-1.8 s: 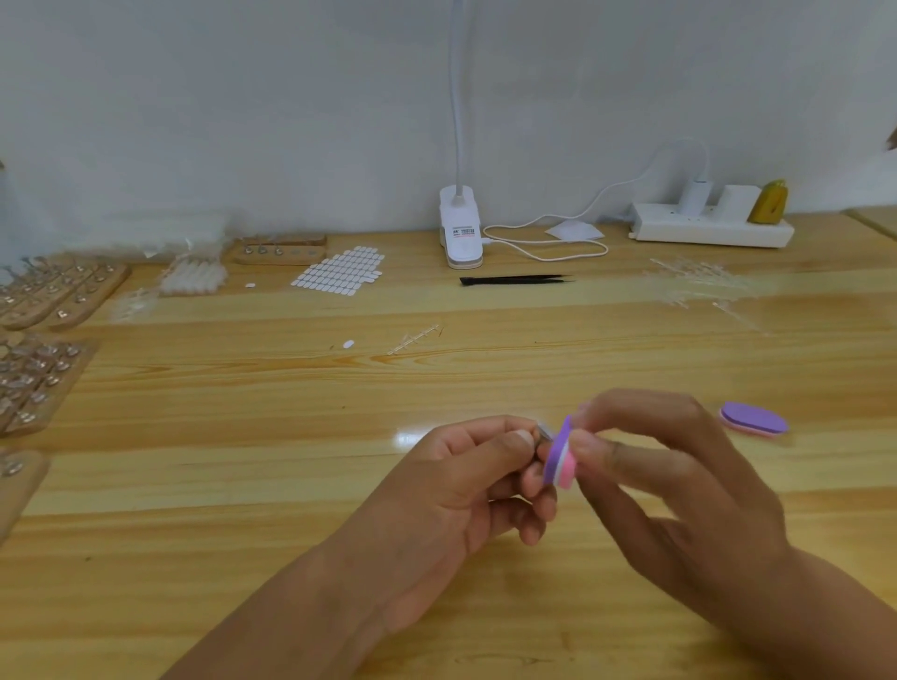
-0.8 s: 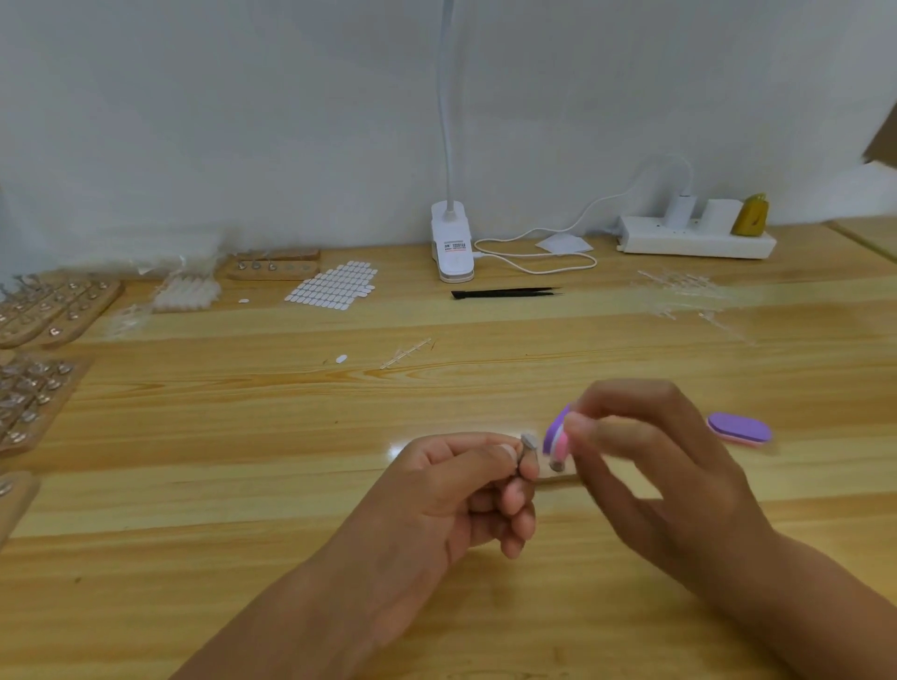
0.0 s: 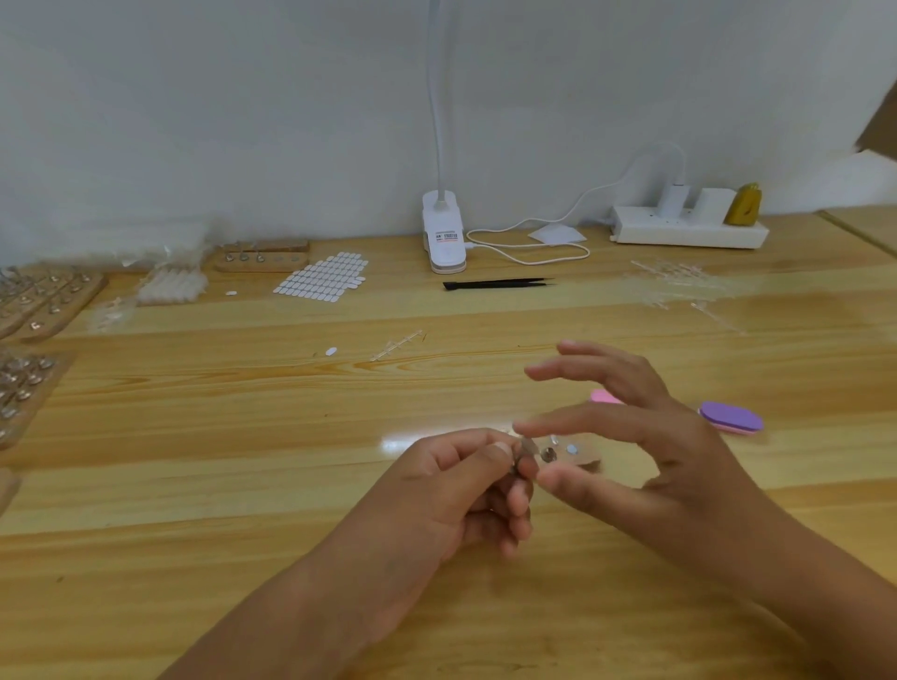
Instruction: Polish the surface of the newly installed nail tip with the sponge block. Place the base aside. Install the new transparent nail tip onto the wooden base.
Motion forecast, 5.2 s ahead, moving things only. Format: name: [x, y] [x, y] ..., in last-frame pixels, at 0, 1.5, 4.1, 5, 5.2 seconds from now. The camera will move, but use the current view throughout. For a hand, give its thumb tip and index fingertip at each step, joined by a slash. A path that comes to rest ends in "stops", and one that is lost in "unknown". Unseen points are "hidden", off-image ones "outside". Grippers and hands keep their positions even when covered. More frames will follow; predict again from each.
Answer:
wooden base with metal stands: [563, 458] outside hidden hidden hidden
left hand: [515, 445]/[543, 482] [677, 366]/[665, 356] [57, 413]/[23, 447] [37, 408]/outside [54, 410]/outside
right hand: [537, 472]/[515, 428] outside [386, 505]/[370, 496] [462, 437]/[438, 411] [465, 427]/[443, 410]

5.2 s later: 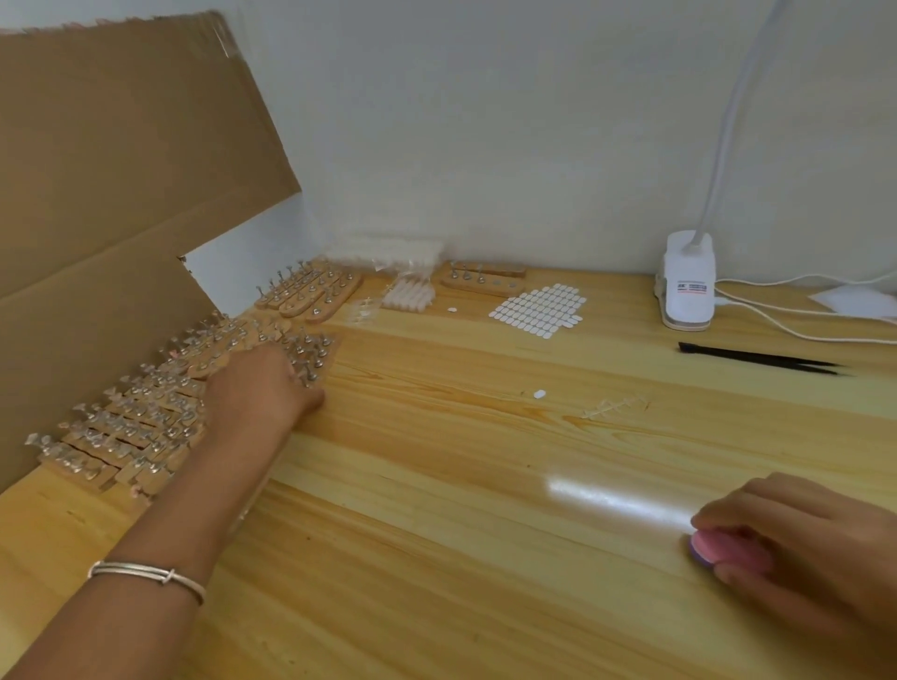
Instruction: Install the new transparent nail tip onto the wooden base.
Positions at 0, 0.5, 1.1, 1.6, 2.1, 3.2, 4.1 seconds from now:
wooden base with five metal stands: hidden [580, 444] [663, 518] [582, 470] [585, 459] outside outside
strip of clear nail tips: hidden hidden hidden hidden [399, 291] [832, 531] [801, 539]
small metal nail stand: hidden [498, 450] hidden hidden hidden [762, 602] [762, 602]
left hand: [322, 387]/[286, 385] [520, 471]/[482, 440] [616, 518]/[604, 489] [542, 476]/[553, 469] [566, 475]/[555, 446] [793, 638]/[806, 584] [807, 644]/[771, 540]
right hand: [710, 554]/[680, 518] [845, 497]/[847, 500] [574, 339]/[567, 325] [404, 302]/[423, 291] [408, 300]/[413, 282] [864, 583]/[839, 505] [843, 559]/[838, 531]

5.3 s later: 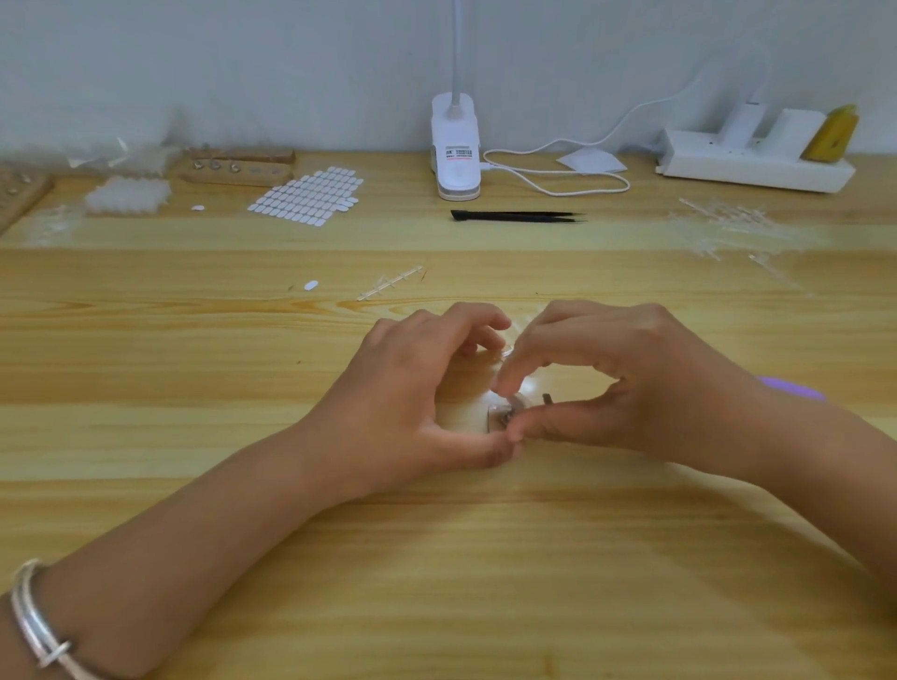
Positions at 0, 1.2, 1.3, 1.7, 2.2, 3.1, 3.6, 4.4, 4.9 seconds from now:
clear nail tip: hidden hidden hidden hidden [559, 371] [559, 383] [558, 390] [542, 385] [545, 394]
left hand: [525, 451]/[520, 333] [529, 440]/[525, 365] [529, 442]/[526, 366] [529, 441]/[526, 369] [528, 441]/[523, 370] [523, 437]/[518, 366] [555, 445]/[549, 382] [554, 425]/[552, 409] [556, 423]/[556, 399]
right hand: [514, 432]/[502, 397] [554, 385]/[544, 352] [550, 381]/[547, 358] [544, 352]/[540, 338] [564, 382]/[582, 372] [494, 524]/[495, 485] [561, 395]/[561, 406] [550, 386]/[537, 388] [534, 391]/[560, 406]

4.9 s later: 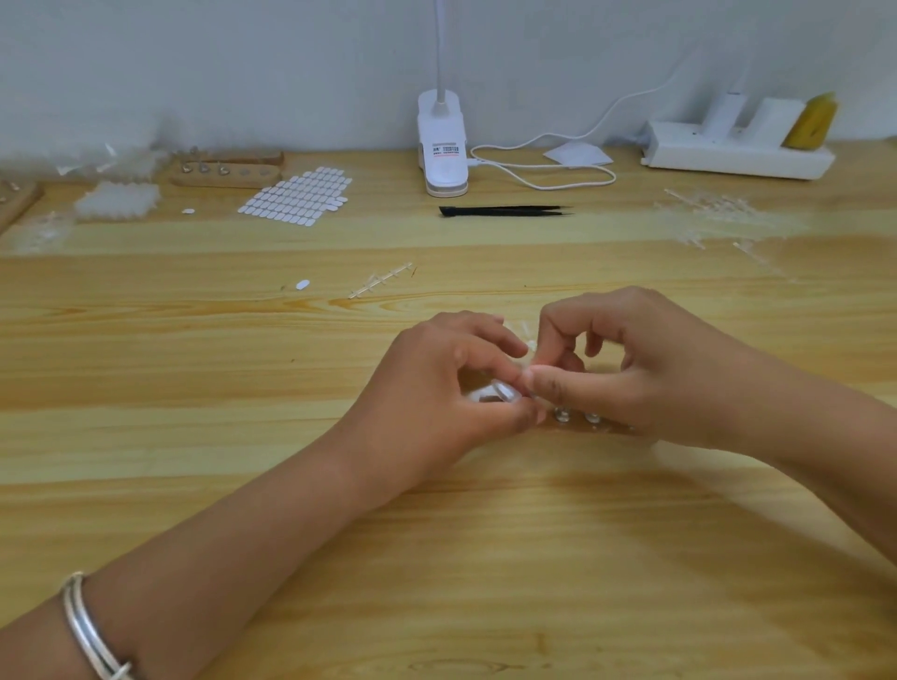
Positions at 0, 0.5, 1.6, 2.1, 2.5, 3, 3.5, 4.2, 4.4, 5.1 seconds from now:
strip of clear nail tips: [528, 336] [533, 345] [521, 345] [540, 340] [539, 338] [539, 338] [539, 338] [539, 338] [539, 338] [493, 340]
clear nail tip: hidden hidden hidden [578, 376] [574, 392] stops
left hand: [545, 411]/[544, 388] [551, 415]/[526, 355] [546, 415]/[530, 370] [543, 416]/[528, 372] [541, 414]/[526, 371] [543, 404]/[523, 375] [537, 403]/[520, 371] [538, 406]/[521, 370] [538, 409]/[529, 365] [538, 417]/[495, 329]
right hand: [521, 380]/[547, 394] [544, 340]/[534, 324] [528, 348]/[534, 343] [589, 390]/[602, 380] [582, 418]/[597, 408] [567, 417]/[581, 410] [567, 426]/[571, 392] [567, 432]/[562, 402] [569, 345]/[556, 340] [497, 361]/[500, 351]

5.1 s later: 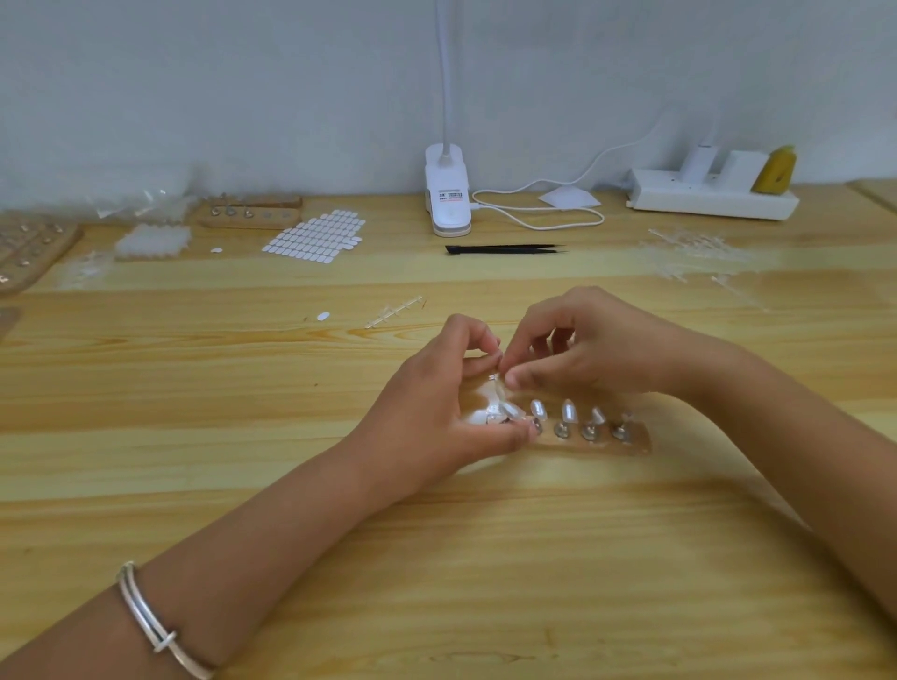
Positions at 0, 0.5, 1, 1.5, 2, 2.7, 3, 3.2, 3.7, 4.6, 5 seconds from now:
strip of clear nail tips: [499, 365] [508, 359] [517, 353] [541, 358] [541, 358] [541, 358] [491, 357] [482, 362] [492, 346] [498, 350] [512, 344]
left hand: [540, 433]/[500, 355] [535, 424]/[512, 399] [530, 426]/[519, 374] [529, 421]/[529, 379] [531, 423]/[529, 375] [532, 432]/[526, 336] [530, 440]/[481, 365] [532, 435]/[485, 379] [530, 435]/[488, 370] [522, 438]/[473, 394] [520, 435]/[474, 377]
right hand: [502, 384]/[504, 375] [516, 378]/[512, 368] [526, 356]/[539, 355] [619, 422]/[621, 409] [598, 438]/[589, 406] [597, 356]/[600, 368] [498, 371]/[490, 354] [475, 392]/[474, 360] [481, 353]/[479, 350] [511, 329]/[527, 327] [649, 398]/[654, 386]

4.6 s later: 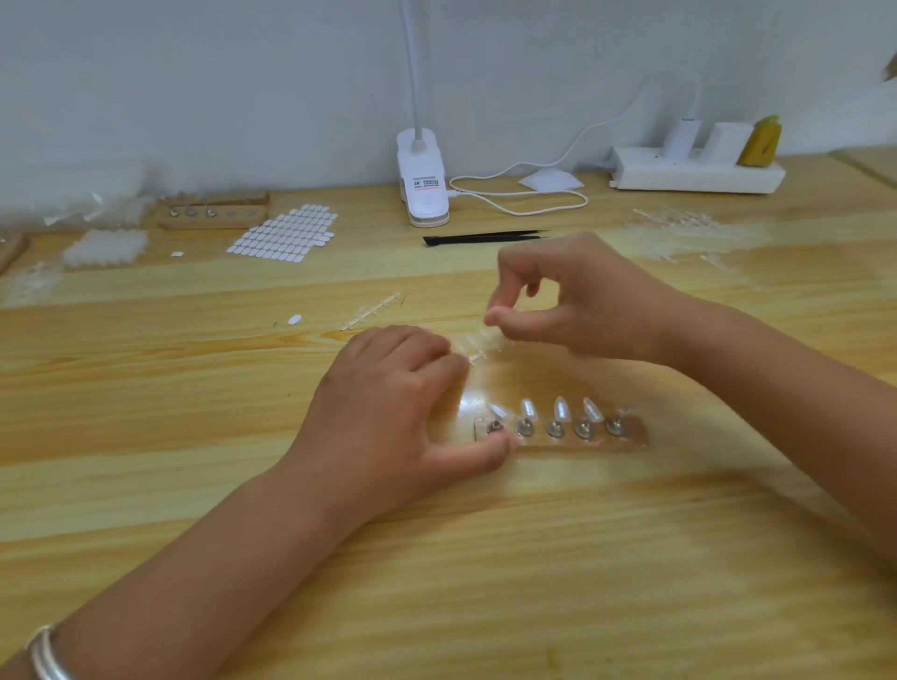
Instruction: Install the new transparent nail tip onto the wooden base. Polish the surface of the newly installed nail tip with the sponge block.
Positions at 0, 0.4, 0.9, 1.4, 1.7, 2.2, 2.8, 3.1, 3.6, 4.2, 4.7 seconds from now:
pink and purple sponge block: [600, 339] [600, 339] [600, 339] [600, 339] [600, 339] [600, 339] [611, 317] [551, 467] [543, 459] [532, 463] [564, 437]
clear nail tip: [498, 411] [498, 411] [498, 411] [498, 411] [498, 411] [498, 410] [537, 428] [530, 435] [519, 440] stops
clear nail tip: hidden [630, 380] [620, 410] [614, 413] [614, 410] [626, 411] [626, 411] hidden hidden hidden hidden
small metal nail stand: [495, 426] [495, 426] [495, 426] [495, 426] [495, 426] [494, 423] [527, 440] hidden hidden hidden [512, 445]
left hand: [512, 440]/[459, 394] [510, 437]/[459, 376] [511, 436]/[469, 358] [514, 437]/[475, 357] [513, 436]/[475, 358] [506, 431]/[510, 419] [532, 445]/[548, 443] [541, 459]/[559, 454] [534, 462]/[552, 477] [543, 463]/[561, 467] [533, 458]/[550, 458]
right hand: [496, 323]/[512, 320] [645, 391]/[650, 377] [618, 421]/[627, 403] [614, 418]/[633, 407] [616, 424]/[642, 416] [619, 365]/[601, 333] [613, 333]/[595, 305] [576, 455]/[549, 429] [571, 441]/[543, 427] [560, 444]/[529, 423] [582, 431]/[570, 409]

